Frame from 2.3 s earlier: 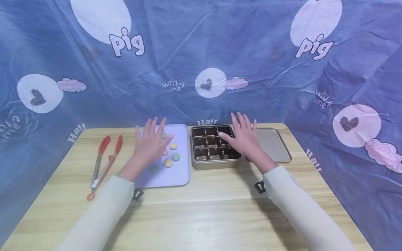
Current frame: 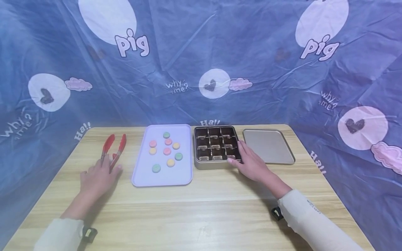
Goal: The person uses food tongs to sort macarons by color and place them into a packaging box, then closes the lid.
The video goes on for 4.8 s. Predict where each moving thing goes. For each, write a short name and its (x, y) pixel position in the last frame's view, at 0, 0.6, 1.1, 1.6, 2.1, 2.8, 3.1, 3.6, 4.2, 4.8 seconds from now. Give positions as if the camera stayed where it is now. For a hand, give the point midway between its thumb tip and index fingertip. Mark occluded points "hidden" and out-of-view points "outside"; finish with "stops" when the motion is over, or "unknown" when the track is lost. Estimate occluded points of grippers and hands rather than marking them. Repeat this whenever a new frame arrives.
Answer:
red-tipped food tongs: (109, 156) (110, 157) (109, 157) (109, 155) (108, 155) (107, 155) (110, 155) (126, 156) (140, 159) (143, 160)
left hand: (116, 166) (111, 170) (106, 169) (102, 165) (104, 162) (105, 165) (108, 160) (123, 160) (133, 166) (138, 166)

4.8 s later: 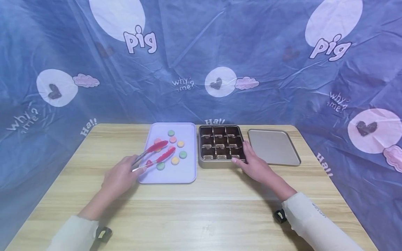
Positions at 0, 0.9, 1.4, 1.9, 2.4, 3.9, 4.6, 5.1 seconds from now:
red-tipped food tongs: (148, 158) (150, 158) (150, 159) (149, 158) (149, 159) (148, 158) (163, 155) (176, 156)
pink macaron: (171, 149) (171, 149) (171, 148) (170, 148) (170, 149) (172, 147) (190, 145) (203, 148)
left hand: (143, 163) (146, 162) (145, 162) (145, 162) (144, 162) (142, 161) (159, 159) (171, 160)

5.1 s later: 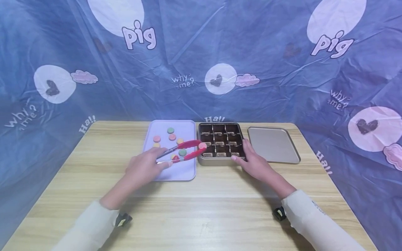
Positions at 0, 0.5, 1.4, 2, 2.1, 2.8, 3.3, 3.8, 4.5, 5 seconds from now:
red-tipped food tongs: (175, 153) (181, 153) (173, 153) (159, 149) (157, 149) (152, 148) (152, 147) (153, 147) (151, 145) (162, 145)
pink macaron: (202, 146) (207, 147) (207, 154) stops
pink macaron: (172, 137) (172, 137) (172, 137) (172, 137) (172, 137) (172, 137) (172, 136) (172, 136) (171, 135) (185, 134)
left hand: (171, 157) (176, 158) (168, 156) (154, 153) (152, 152) (146, 151) (148, 151) (148, 150) (147, 149) (158, 148)

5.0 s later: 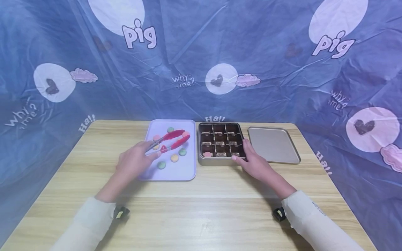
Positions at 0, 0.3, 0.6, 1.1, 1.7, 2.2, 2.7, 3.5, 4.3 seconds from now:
red-tipped food tongs: (162, 144) (169, 144) (177, 143) (184, 144) (181, 143) (169, 142) (155, 144) (138, 145) (136, 148)
pink macaron: (185, 134) (193, 134) (201, 134) (207, 135) (207, 143) stops
left hand: (158, 148) (166, 146) (175, 146) (183, 147) (179, 146) (165, 145) (150, 149) (134, 148) (132, 151)

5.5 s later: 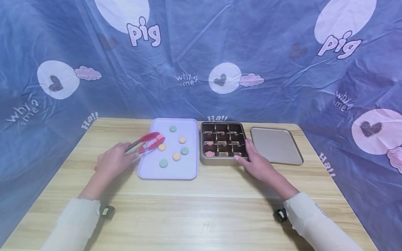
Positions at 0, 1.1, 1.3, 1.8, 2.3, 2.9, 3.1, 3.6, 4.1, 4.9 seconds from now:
red-tipped food tongs: (140, 146) (143, 144) (148, 142) (161, 142) (177, 140) (186, 137) (187, 135) (189, 131) (190, 132) (176, 131)
pink macaron: (160, 137) (164, 134) (170, 132) (184, 132) (200, 133) (207, 131) (207, 129) (209, 126) (209, 128) (209, 132)
left hand: (137, 152) (140, 147) (144, 146) (158, 144) (174, 142) (183, 139) (185, 138) (188, 134) (189, 135) (174, 134)

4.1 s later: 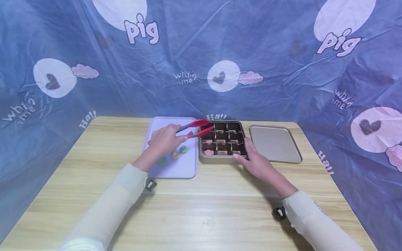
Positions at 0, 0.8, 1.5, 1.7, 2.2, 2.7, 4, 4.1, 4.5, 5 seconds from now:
red-tipped food tongs: (189, 130) (174, 130) (162, 139) (161, 142) (159, 144) (159, 146) (163, 142) (165, 142) (177, 144) (192, 147)
yellow macaron: (181, 139) (181, 139) (181, 139) (181, 139) (181, 139) (181, 138) (187, 132) (189, 132) (203, 136) (218, 141)
left hand: (188, 134) (172, 133) (158, 142) (157, 144) (156, 147) (155, 149) (159, 144) (161, 144) (173, 147) (189, 149)

